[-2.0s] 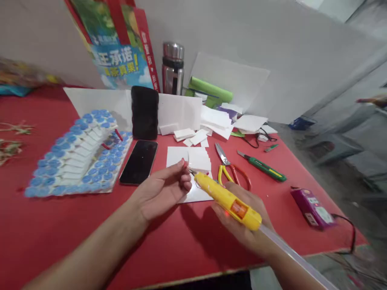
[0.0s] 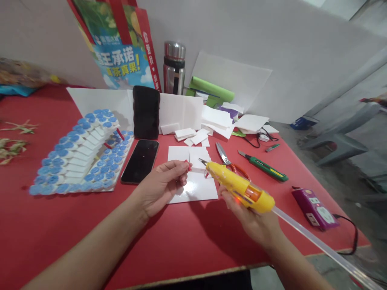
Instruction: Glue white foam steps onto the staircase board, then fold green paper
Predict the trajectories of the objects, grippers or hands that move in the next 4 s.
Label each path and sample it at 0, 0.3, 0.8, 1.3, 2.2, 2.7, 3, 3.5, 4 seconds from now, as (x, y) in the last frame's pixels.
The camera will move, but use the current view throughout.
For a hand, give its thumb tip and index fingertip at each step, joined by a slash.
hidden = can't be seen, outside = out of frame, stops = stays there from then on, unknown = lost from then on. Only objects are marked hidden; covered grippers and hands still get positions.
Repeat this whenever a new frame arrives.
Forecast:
yellow hot glue gun: (241, 188) (276, 164) (276, 170) (272, 170) stops
small red peg: (187, 164) (194, 169) hidden hidden hidden hidden hidden hidden hidden
left hand: (191, 164)/(188, 168) (198, 168)/(193, 168) (198, 172)/(196, 172) (198, 172)/(199, 173) (194, 171)/(193, 174) stops
right hand: (222, 193)/(223, 193) (260, 167)/(255, 173) (263, 171)/(259, 175) (262, 174)/(258, 171) (261, 174)/(258, 170) (260, 174)/(258, 171) (260, 176)/(260, 177) (261, 178)/(266, 182) (264, 182)/(269, 182)

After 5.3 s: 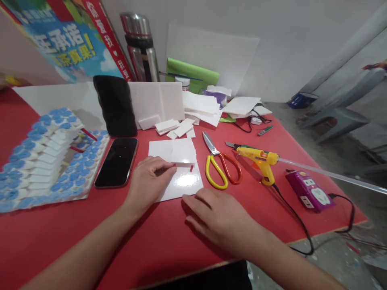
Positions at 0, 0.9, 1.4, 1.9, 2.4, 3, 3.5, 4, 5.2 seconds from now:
small red peg: hidden hidden hidden hidden (175, 169) (173, 171) (179, 184) (166, 172) (176, 167)
white foam staircase board: (175, 169) (175, 169) (175, 169) (175, 169) (175, 169) (172, 173) (174, 187) (154, 191) (176, 184)
left hand: (176, 167)/(176, 172) (176, 168)/(175, 169) (175, 167)/(174, 172) (174, 168)/(174, 173) (173, 169)/(174, 170) (147, 149)/(154, 142) (158, 154)/(160, 158) unknown
right hand: (188, 216)/(184, 199) (186, 203)/(184, 189) (185, 203)/(183, 189) (185, 204)/(183, 189) (186, 202)/(183, 189) (190, 201)/(187, 194) (198, 210)/(199, 197) (207, 190)/(197, 177) (198, 173)/(196, 166)

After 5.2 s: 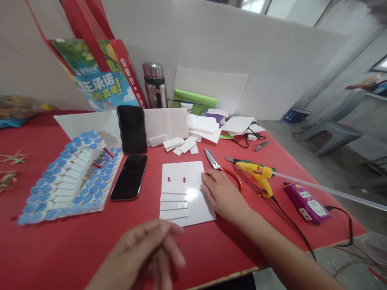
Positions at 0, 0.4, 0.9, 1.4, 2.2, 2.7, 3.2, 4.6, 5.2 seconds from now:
yellow hot glue gun: (258, 172) (258, 172) (258, 172) (246, 167) (214, 152) (210, 156) (205, 160) (202, 164) (199, 169)
white foam step piece: (174, 143) (174, 143) (178, 139) (159, 155) (146, 157) (156, 156) (166, 166) (168, 170) (165, 165)
right hand: (203, 185)/(201, 179) (238, 192)/(247, 207) (261, 183)/(265, 179) unknown

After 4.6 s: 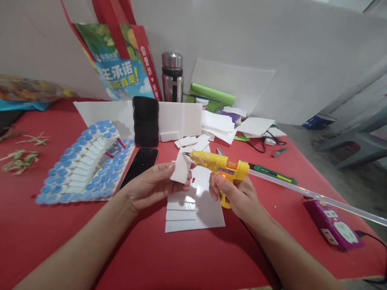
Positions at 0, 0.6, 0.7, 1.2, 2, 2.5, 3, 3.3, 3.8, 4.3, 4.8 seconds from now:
yellow hot glue gun: (221, 167) (218, 171) (217, 172) (211, 178) (229, 172) (228, 168) (228, 168) (226, 169) (222, 172) (217, 178) (213, 182)
white foam step piece: (181, 168) (179, 163) (178, 162) (175, 157) (178, 158) (182, 166) (183, 167) (183, 167) (180, 163) (177, 160) (175, 157)
left hand: (177, 165)/(190, 169) (175, 163)/(185, 166) (174, 163)/(184, 164) (171, 159)/(182, 158) (173, 159)/(181, 158) (178, 168)/(188, 170) (180, 169)/(189, 170) (178, 169)/(188, 170) (175, 167)/(187, 166) (172, 162)/(184, 160) (172, 159)/(183, 155)
right hand: (214, 176)/(217, 194) (210, 180)/(215, 200) (209, 181)/(215, 202) (203, 188)/(211, 209) (220, 182)/(209, 190) (218, 176)/(214, 187) (218, 174)/(217, 190) (217, 176)/(217, 191) (212, 180)/(219, 198) (207, 187)/(216, 204) (205, 190)/(215, 209)

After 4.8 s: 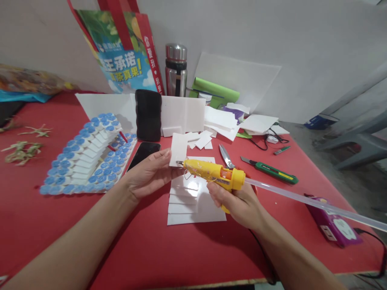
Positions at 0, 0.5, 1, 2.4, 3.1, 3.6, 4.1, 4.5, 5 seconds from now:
yellow hot glue gun: (216, 175) (216, 175) (217, 179) (270, 155) (273, 169) stops
white foam step piece: (178, 151) (177, 147) (173, 142) (177, 145) (189, 169) (196, 172) (192, 173) (187, 176) (188, 176)
left hand: (176, 152)/(186, 150) (174, 151)/(182, 149) (170, 144)/(177, 144) (173, 148)/(181, 148) (190, 178)/(193, 166) (191, 180)/(192, 178) (170, 156)/(168, 164) (177, 169)/(161, 188) (185, 172)/(168, 190)
right hand: (208, 184)/(218, 202) (205, 186)/(218, 204) (210, 189)/(209, 200) (265, 154)/(259, 160) (282, 198)/(290, 191) (206, 186)/(205, 169) (204, 184)/(203, 174) (199, 186)/(199, 176) (198, 186)/(199, 175)

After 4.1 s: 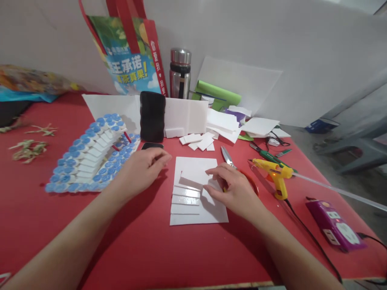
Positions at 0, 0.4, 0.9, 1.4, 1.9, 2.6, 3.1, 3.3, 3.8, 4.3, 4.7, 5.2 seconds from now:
left hand: (173, 156)/(171, 164) (180, 169)/(164, 188) (188, 172)/(171, 190) (183, 172)/(173, 187) stops
right hand: (206, 185)/(206, 175) (201, 186)/(202, 177) (201, 187)/(201, 176) (200, 187)/(200, 176) (200, 187)/(201, 175) (200, 182)/(207, 190) (200, 181)/(207, 189) (200, 179)/(208, 190) (200, 181)/(207, 178) (199, 187)/(199, 176) stops

